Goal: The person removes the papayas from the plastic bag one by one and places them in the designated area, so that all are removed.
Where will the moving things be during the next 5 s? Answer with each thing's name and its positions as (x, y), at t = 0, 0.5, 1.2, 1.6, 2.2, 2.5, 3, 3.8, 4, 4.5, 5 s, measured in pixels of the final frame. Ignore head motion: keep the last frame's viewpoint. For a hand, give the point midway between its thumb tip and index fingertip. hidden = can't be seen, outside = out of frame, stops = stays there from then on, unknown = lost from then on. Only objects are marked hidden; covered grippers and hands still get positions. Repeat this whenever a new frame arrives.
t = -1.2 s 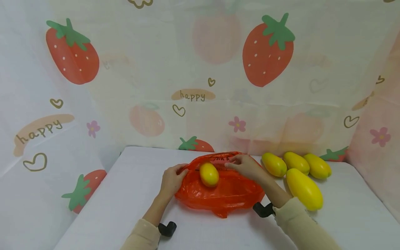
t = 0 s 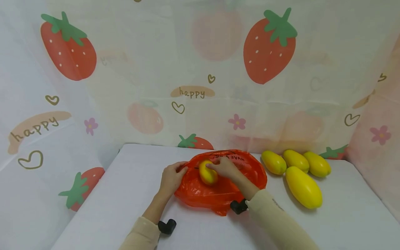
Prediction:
yellow papaya: (208, 172) (208, 173) (208, 172) (209, 173) (212, 172) (215, 171) (220, 169) (234, 165) (239, 164) (248, 161) (260, 159)
right hand: (207, 161) (204, 164) (203, 165) (204, 164) (207, 163) (211, 163) (216, 161) (228, 158) (232, 157) (240, 155) (251, 151)

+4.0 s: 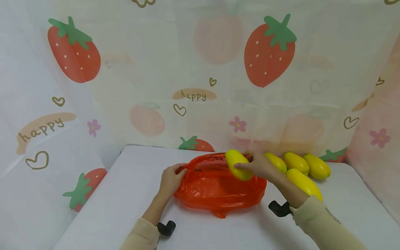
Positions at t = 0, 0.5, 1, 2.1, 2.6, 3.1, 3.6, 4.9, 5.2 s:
yellow papaya: (239, 165) (248, 162) (260, 161) (291, 161) (307, 164) (318, 169) (322, 175) (325, 188) (324, 188)
right hand: (232, 158) (240, 156) (251, 152) (282, 153) (299, 157) (308, 162) (314, 168) (313, 178) (312, 178)

